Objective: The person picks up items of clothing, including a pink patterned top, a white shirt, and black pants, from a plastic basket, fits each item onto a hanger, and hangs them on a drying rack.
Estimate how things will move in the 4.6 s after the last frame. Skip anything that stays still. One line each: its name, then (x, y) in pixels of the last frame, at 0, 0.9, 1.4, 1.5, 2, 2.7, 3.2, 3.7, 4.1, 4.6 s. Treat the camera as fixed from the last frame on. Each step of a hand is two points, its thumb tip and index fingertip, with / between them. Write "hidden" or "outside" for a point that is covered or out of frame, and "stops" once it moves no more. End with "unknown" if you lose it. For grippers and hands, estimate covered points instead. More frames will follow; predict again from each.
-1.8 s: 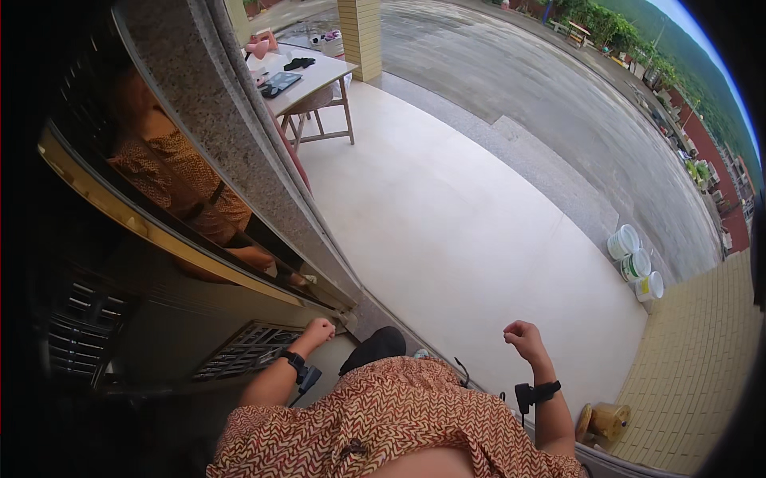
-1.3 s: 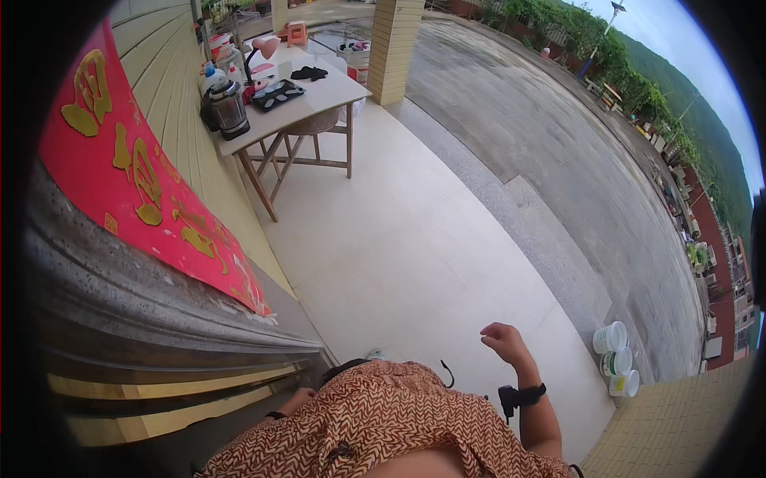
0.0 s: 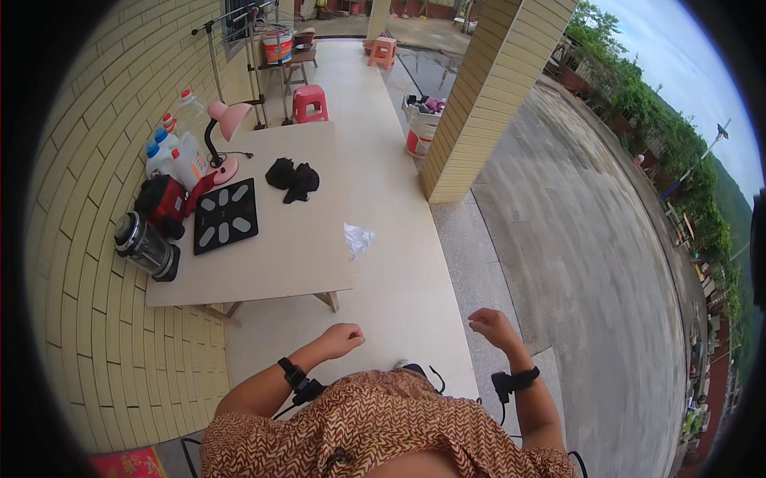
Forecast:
pink patterned top: (436, 105) (436, 105) (436, 105) (436, 105) (436, 105) (436, 105) (436, 109) (436, 69) (432, 30) (430, 24)
left hand: (362, 340)/(358, 340) (363, 179)/(362, 182) (369, 116)/(368, 119) (365, 113)/(364, 116) (351, 85)/(350, 87) (377, 65)/(376, 67) (380, 58)/(379, 60) (390, 52)/(390, 54) (428, 41)/(433, 41) (415, 14)/(417, 17)
right hand: (472, 325)/(472, 320) (437, 126)/(437, 128) (432, 105)/(435, 105) (431, 104)/(435, 104) (428, 103)/(434, 105) (430, 106)/(434, 111) (426, 111)/(429, 115) (443, 69)/(444, 69) (446, 14)/(446, 13) (459, 15)/(458, 14)

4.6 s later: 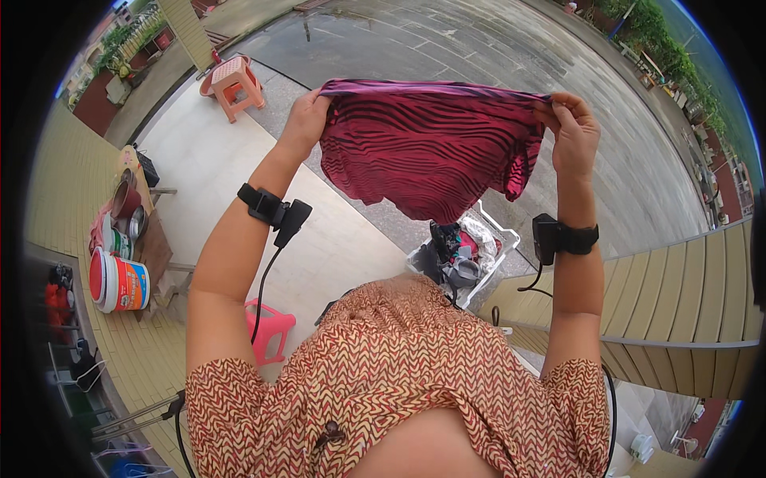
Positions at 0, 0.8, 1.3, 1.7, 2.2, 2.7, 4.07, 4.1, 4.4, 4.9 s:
pink patterned top: (431, 143) (402, 169) (373, 154) (394, 168) (454, 159) (469, 222) (517, 339) (518, 340) (528, 364) (503, 396)
left hand: (333, 93)/(345, 98) (387, 129)/(400, 122) (339, 84)/(373, 96) (372, 147)/(360, 159) (424, 196)/(403, 178) (420, 178)/(426, 185) (569, 305)/(556, 322) (572, 307)/(557, 325) (575, 321)/(551, 341) (540, 334)/(556, 346)
right hand: (559, 101)/(554, 95) (439, 116)/(427, 77) (402, 160)/(398, 160) (422, 104)/(409, 118) (513, 123)/(491, 128) (557, 204)/(541, 201) (524, 388)/(522, 391) (523, 392)/(521, 397) (549, 422)/(549, 416) (531, 462)/(535, 454)

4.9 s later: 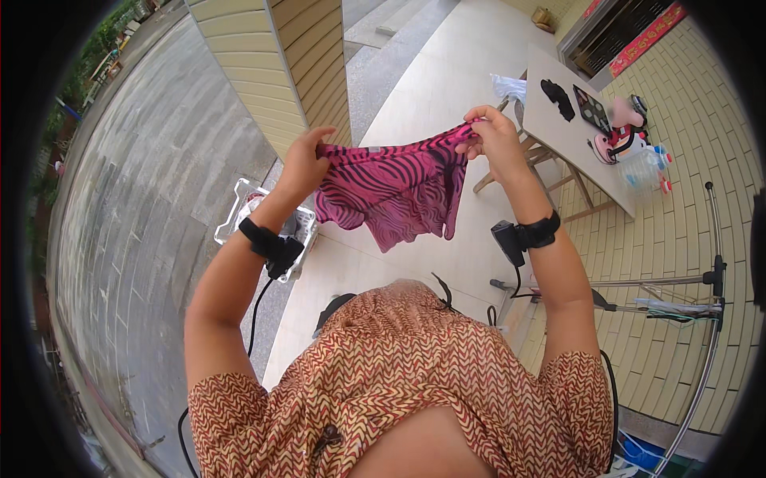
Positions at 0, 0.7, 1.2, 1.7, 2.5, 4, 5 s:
pink patterned top: (395, 186) (401, 203) (424, 253) (459, 252) (416, 184) (221, 329) (246, 454)
light blue hanger: hidden (631, 430) (631, 430) (639, 432) (548, 274) (184, 342) (238, 476)
left hand: (322, 158)/(332, 133) (380, 164)/(391, 175) (424, 182)/(432, 193) (464, 201)/(470, 209) (423, 152)/(451, 140) (165, 354)/(169, 354) (225, 472)/(229, 472)
right hand: (475, 123)/(465, 121) (505, 195)/(505, 189) (657, 385)/(673, 401) (626, 395)/(626, 414) (548, 381)/(560, 346) (263, 251)/(255, 248) (192, 435)/(172, 442)

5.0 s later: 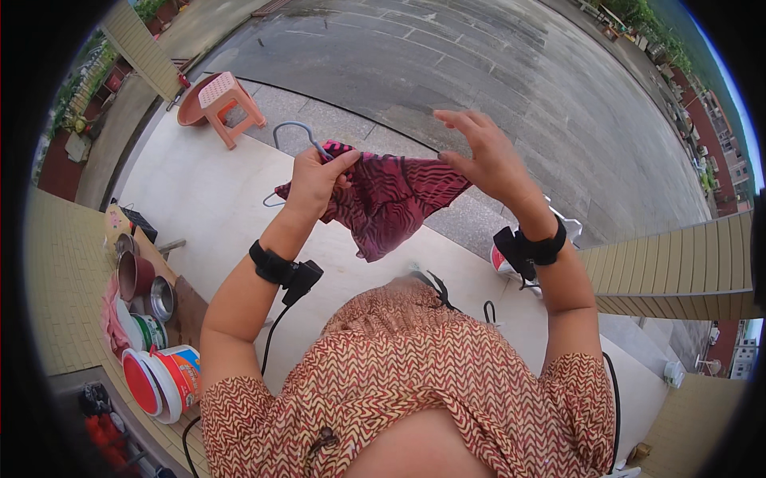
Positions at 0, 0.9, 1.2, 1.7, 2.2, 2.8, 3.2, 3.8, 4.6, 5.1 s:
pink patterned top: (383, 197) (325, 26) (313, 5) outside outside hidden hidden hidden hidden hidden
light blue hanger: (347, 171) outside outside outside hidden hidden hidden hidden hidden hidden
left hand: (354, 154)/(351, 160) outside outside outside (354, 43)/(310, 36) outside outside outside outside outside
right hand: (445, 150)/(441, 116) outside outside outside unknown

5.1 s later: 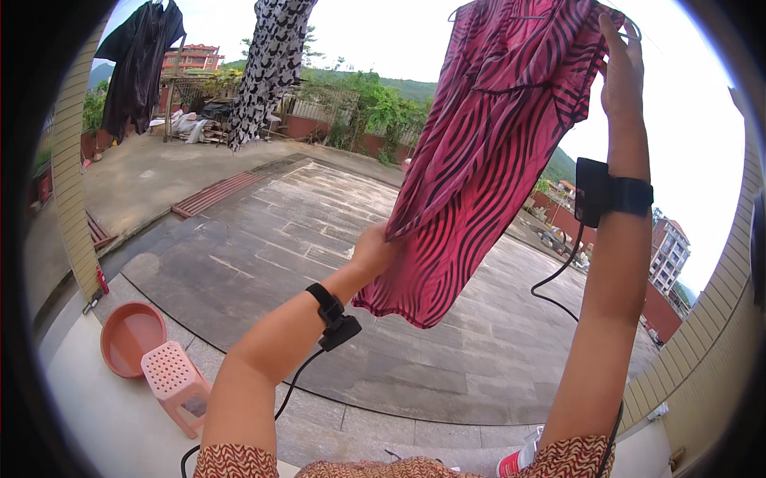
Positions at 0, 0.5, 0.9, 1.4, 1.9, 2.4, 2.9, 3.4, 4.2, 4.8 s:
pink patterned top: (485, 155) (403, 258) stops
left hand: (410, 235)/(406, 232) (389, 254)/(371, 232) (312, 397)/(310, 402) (391, 469)/(385, 472) (465, 462)/(456, 464) (531, 458)/(524, 459) (555, 471)/(547, 473) (562, 477)/outside (541, 458)/(534, 459) (536, 448)/(528, 438)
right hand: (609, 23)/(612, 17) (643, 124)/(657, 107) (549, 329)/(556, 306) outside/(528, 477) outside unknown

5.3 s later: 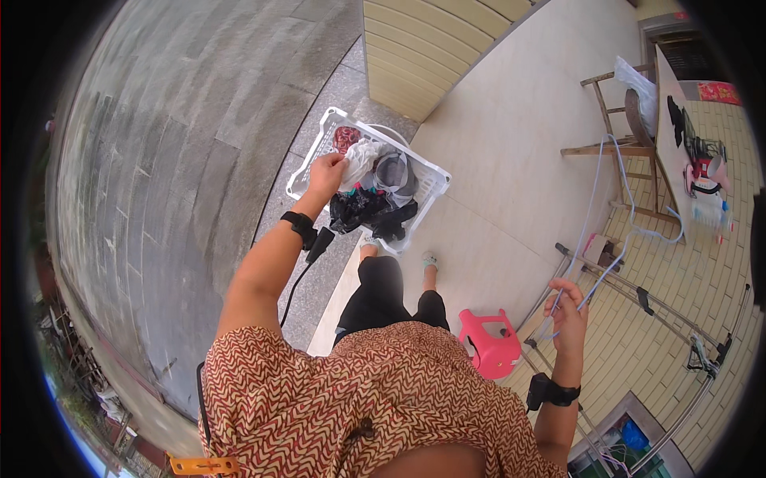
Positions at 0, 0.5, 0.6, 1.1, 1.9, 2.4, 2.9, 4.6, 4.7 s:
light blue hanger: (613, 227) (436, 190) (397, 176) (178, 402) outside outside outside outside outside
white shirt: (359, 161) (332, 296) (337, 384) (296, 456) outside outside outside outside outside
left hand: (346, 163)/(345, 162) (270, 292)/(279, 276) (262, 371)/(268, 351) (260, 462)/(261, 456) (284, 468)/(281, 464) (274, 442)/(270, 435) (272, 462)/(260, 477) outside outside
right hand: (566, 293)/(560, 283) (485, 284)/(475, 260) (444, 281)/(433, 237) (291, 398)/(294, 393) outside outside outside outside/(298, 476) outside/(297, 476)

